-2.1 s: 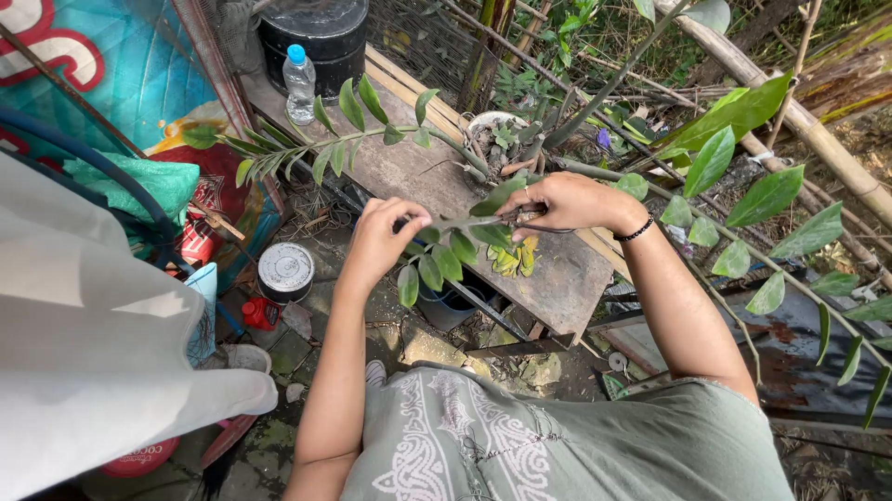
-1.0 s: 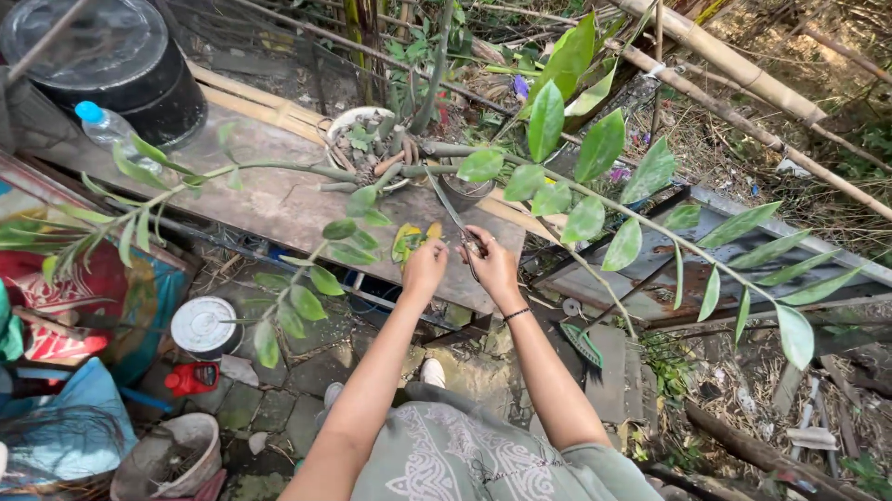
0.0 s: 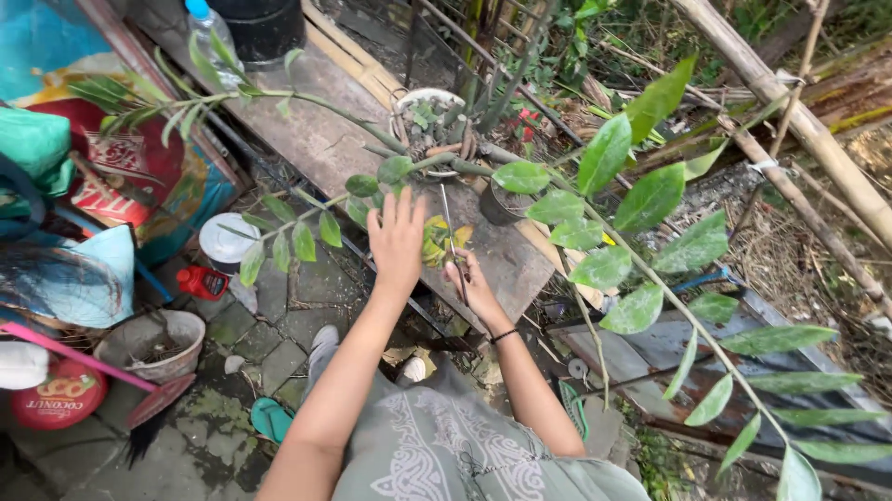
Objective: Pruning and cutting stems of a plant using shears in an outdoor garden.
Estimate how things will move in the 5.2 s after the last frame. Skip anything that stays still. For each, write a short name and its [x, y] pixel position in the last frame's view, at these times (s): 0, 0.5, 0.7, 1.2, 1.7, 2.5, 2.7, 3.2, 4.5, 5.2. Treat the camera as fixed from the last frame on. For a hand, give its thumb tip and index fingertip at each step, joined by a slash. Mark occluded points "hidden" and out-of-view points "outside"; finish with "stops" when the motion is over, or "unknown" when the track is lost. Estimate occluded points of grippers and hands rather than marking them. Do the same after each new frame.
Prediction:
long metal scissors with dark handles: [452, 239] [447, 218] [430, 210] [426, 212] [421, 216] [423, 210] [425, 209] [424, 208] [477, 201] [429, 132]
long arching stem with many paired leaves: [203, 99] [203, 99] [203, 99] [203, 99] [203, 99] [203, 99] [203, 99] [203, 99] [203, 99] [243, 74]
shorter stem with dark green leaves: [332, 205] [324, 187] [319, 168] [322, 169] [322, 173] [330, 176] [333, 177] [332, 183] [328, 212] [328, 212]
left hand: [410, 231]/[418, 195] [384, 200]/[401, 167] [390, 186]/[397, 165] [397, 180]/[395, 157] [399, 179]/[395, 159] [405, 169]/[401, 157] [404, 175]/[406, 153] [403, 178]/[397, 152] [264, 164]/[254, 153] [212, 40]/[222, 33]
right hand: [448, 265]/[451, 251] [443, 243]/[447, 229] [428, 240]/[432, 224] [419, 241]/[426, 226] [415, 239]/[422, 225] [418, 230]/[423, 216] [419, 231]/[425, 218] [420, 231]/[421, 219] [480, 214]/[465, 215] [418, 154]/[417, 149]

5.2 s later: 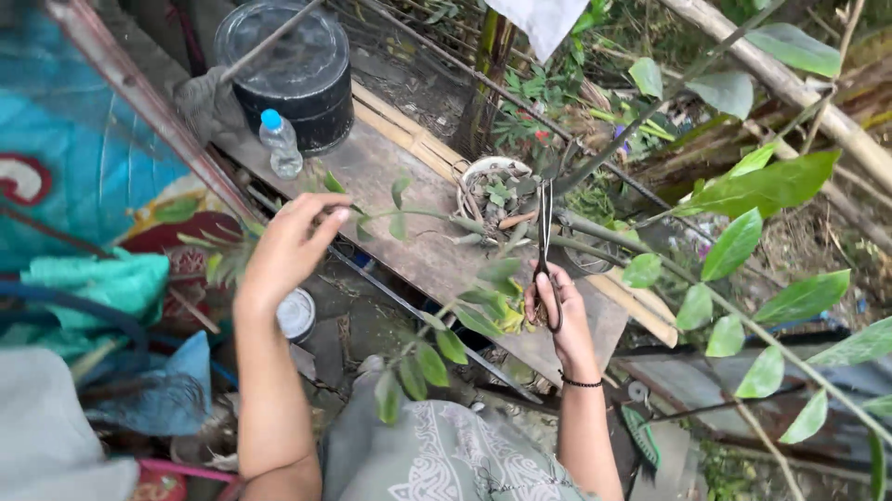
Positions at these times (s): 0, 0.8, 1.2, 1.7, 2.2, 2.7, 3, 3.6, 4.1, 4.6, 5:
long metal scissors with dark handles: [544, 250] [497, 247] [464, 251] [429, 257] [415, 261] [417, 262] [416, 260] [461, 254] [451, 236] [447, 242] [402, 222]
long arching stem with many paired leaves: [341, 213] [325, 227] [323, 218] [323, 213] [326, 210] [326, 211] [326, 211] [308, 206] [338, 207] [319, 207] [319, 207]
left hand: [344, 217]/[346, 201] [395, 238]/[403, 211] [413, 230]/[415, 212] [409, 216]/[406, 209] [408, 219]/[402, 214] [409, 221]/[403, 215] [408, 223]/[403, 217] [400, 230]/[401, 197] [400, 181]/[399, 178] [377, 157]/[377, 159] [318, 166]/[318, 164]
right hand: [539, 278]/[530, 266] [488, 281]/[487, 261] [448, 280]/[453, 262] [405, 284]/[419, 271] [391, 288]/[413, 277] [394, 287]/[411, 274] [393, 285]/[409, 273] [433, 285]/[448, 272] [428, 264]/[444, 253] [424, 264]/[441, 252] [379, 244]/[402, 226]

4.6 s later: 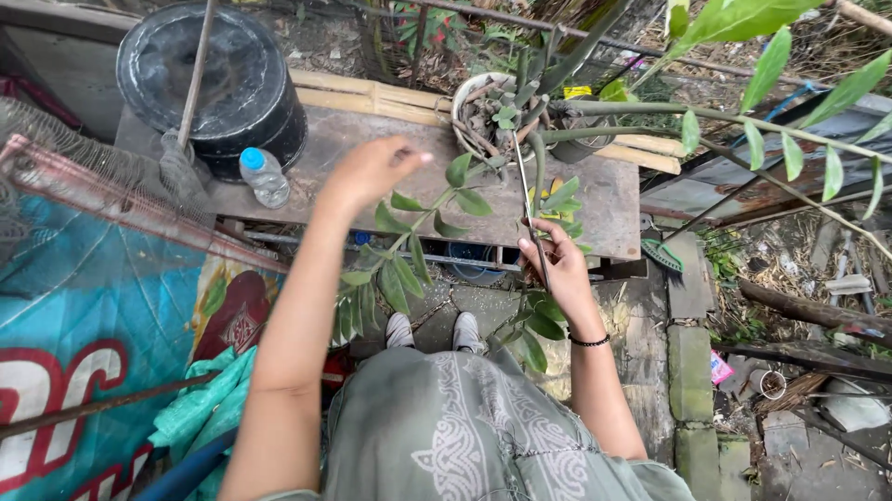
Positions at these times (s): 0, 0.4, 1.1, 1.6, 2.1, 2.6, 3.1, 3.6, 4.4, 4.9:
long metal scissors with dark handles: [530, 212] [476, 213] [497, 160] [493, 148] [486, 152] [493, 150] [532, 167] [510, 177] [679, 69] [882, 67]
long arching stem with many paired leaves: [404, 239] [404, 239] [400, 190] [408, 183] [394, 150] [401, 136] [422, 123] [427, 128] [588, 19] [755, 70]
left hand: [429, 162]/[418, 160] [396, 206]/[371, 197] [419, 180]/[395, 169] [429, 162]/[406, 161] [396, 177]/[387, 142] [378, 183]/[369, 145] [385, 156]/[383, 117] [359, 170]/[370, 117] [553, 35]/outside [720, 58]/[756, 21]
right hand: [522, 244]/[525, 223] [469, 245]/[473, 215] [484, 187]/[477, 172] [467, 176]/[470, 152] [488, 135]/[471, 120] [490, 138]/[478, 120] [515, 191]/[515, 166] [489, 227]/[488, 193] [622, 117]/[666, 74] [796, 104]/[858, 69]

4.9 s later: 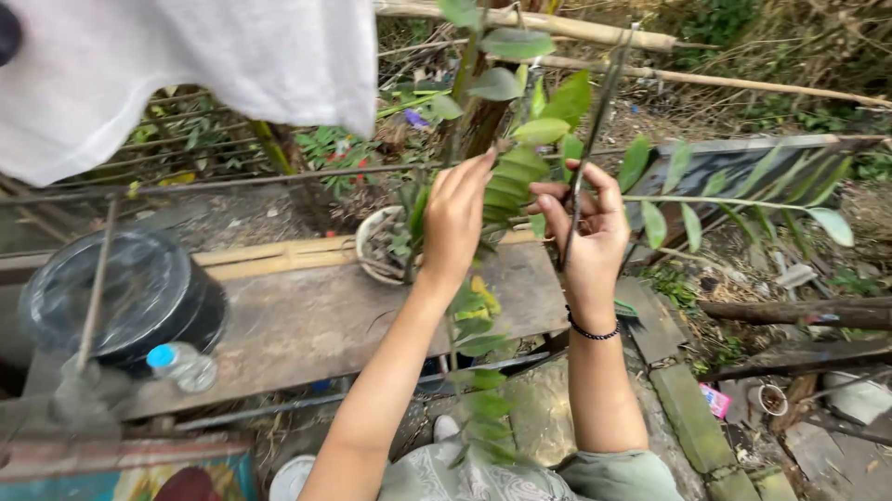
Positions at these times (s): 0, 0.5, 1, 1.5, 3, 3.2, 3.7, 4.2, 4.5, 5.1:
long metal scissors with dark handles: [583, 160] [599, 131] [607, 184] [596, 166] [583, 151] [584, 150] [596, 149] [584, 133] [527, 197] [477, 256]
long arching stem with many paired leaves: [510, 181] [558, 173] [551, 149] [544, 156] [539, 157] [537, 159] [531, 132] [476, 128] [399, 174] [258, 342]
left hand: [483, 180]/[489, 153] [553, 169]/[549, 139] [557, 137]/[538, 95] [539, 129]/[538, 113] [526, 127]/[529, 117] [525, 127]/[527, 117] [526, 133]/[530, 121] [549, 166]/[568, 153] [420, 150]/[394, 127] [145, 353]/[90, 348]
right hand: [544, 198]/[571, 164] [565, 164]/[600, 125] [619, 218]/[629, 182] [609, 196]/[616, 157] [609, 181]/[605, 139] [602, 173]/[604, 138] [593, 177]/[613, 145] [560, 172]/[566, 142] [522, 234]/[531, 206] [481, 282]/[488, 266]

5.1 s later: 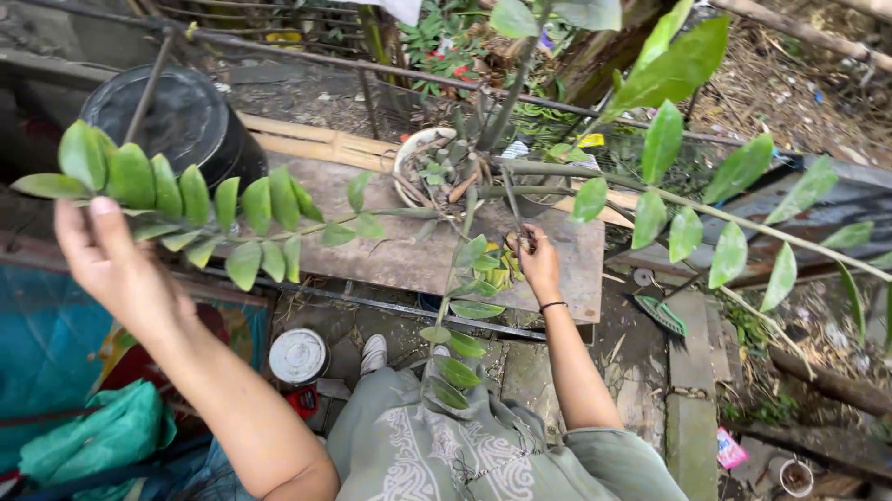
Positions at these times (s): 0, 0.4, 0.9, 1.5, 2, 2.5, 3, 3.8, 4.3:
long metal scissors with dark handles: [516, 212] [499, 203] [339, 209] [250, 244] [249, 244] [265, 247] [272, 243] [264, 243] [258, 241]
long arching stem with many paired leaves: [230, 230] [232, 235] [213, 238] [177, 236] [184, 242] [206, 238] [212, 238] [210, 240] [204, 241]
left hand: [103, 206]/[61, 185] [116, 225]/[79, 202] [122, 204]/[105, 183] [96, 204]/[56, 174] [105, 208]/[74, 178] [168, 208]/[144, 174] [179, 207]/[162, 195] [173, 202]/[173, 196] [156, 199]/[164, 191]
right hand: [510, 241]/[524, 226] [499, 236]/[507, 211] [343, 254]/[340, 211] [266, 292]/[260, 245] [257, 288]/[258, 241] [267, 289]/[262, 243] [265, 283]/[267, 240] [257, 285]/[261, 241] [252, 285]/[254, 243]

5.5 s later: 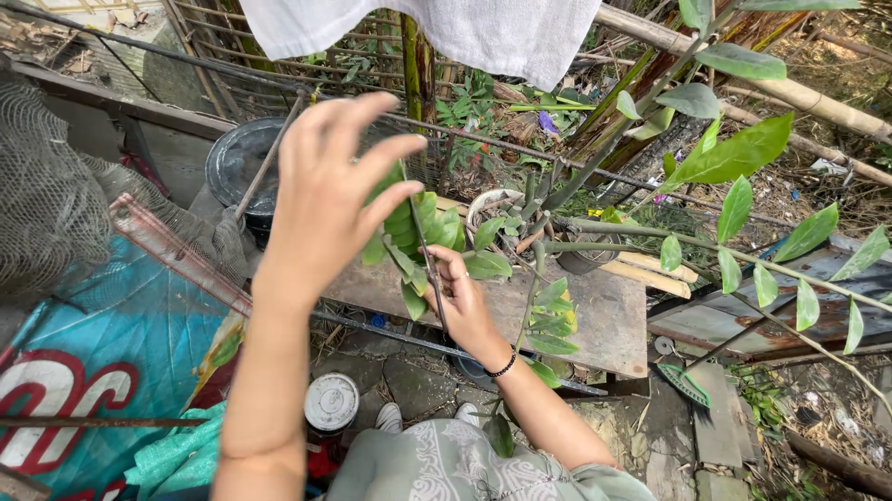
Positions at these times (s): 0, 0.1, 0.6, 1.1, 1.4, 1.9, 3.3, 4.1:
long metal scissors with dark handles: [425, 250] [422, 254] [415, 248] [429, 240] [429, 231] [422, 243] [640, 236] [614, 272]
long arching stem with many paired leaves: [411, 239] [408, 240] [401, 238] [411, 231] [411, 227] [411, 234] [378, 315] [378, 315]
shorter stem with dark green leaves: [527, 327] [527, 327] [527, 327] [527, 327] [527, 327] [527, 327] [559, 347] [523, 345]
left hand: [414, 181]/[402, 131] [411, 192]/[412, 164] [399, 178]/[397, 174] [416, 172]/[416, 142] [391, 177]/[418, 99] [414, 189]/[421, 161] [617, 265]/[629, 248] [605, 306]/[599, 295]
right hand: [424, 287]/[429, 247] [420, 288]/[425, 249] [417, 284]/[421, 244] [419, 266]/[431, 227] [421, 268]/[433, 228] [415, 271]/[425, 230] [617, 274]/[634, 246] [621, 298]/[626, 276]

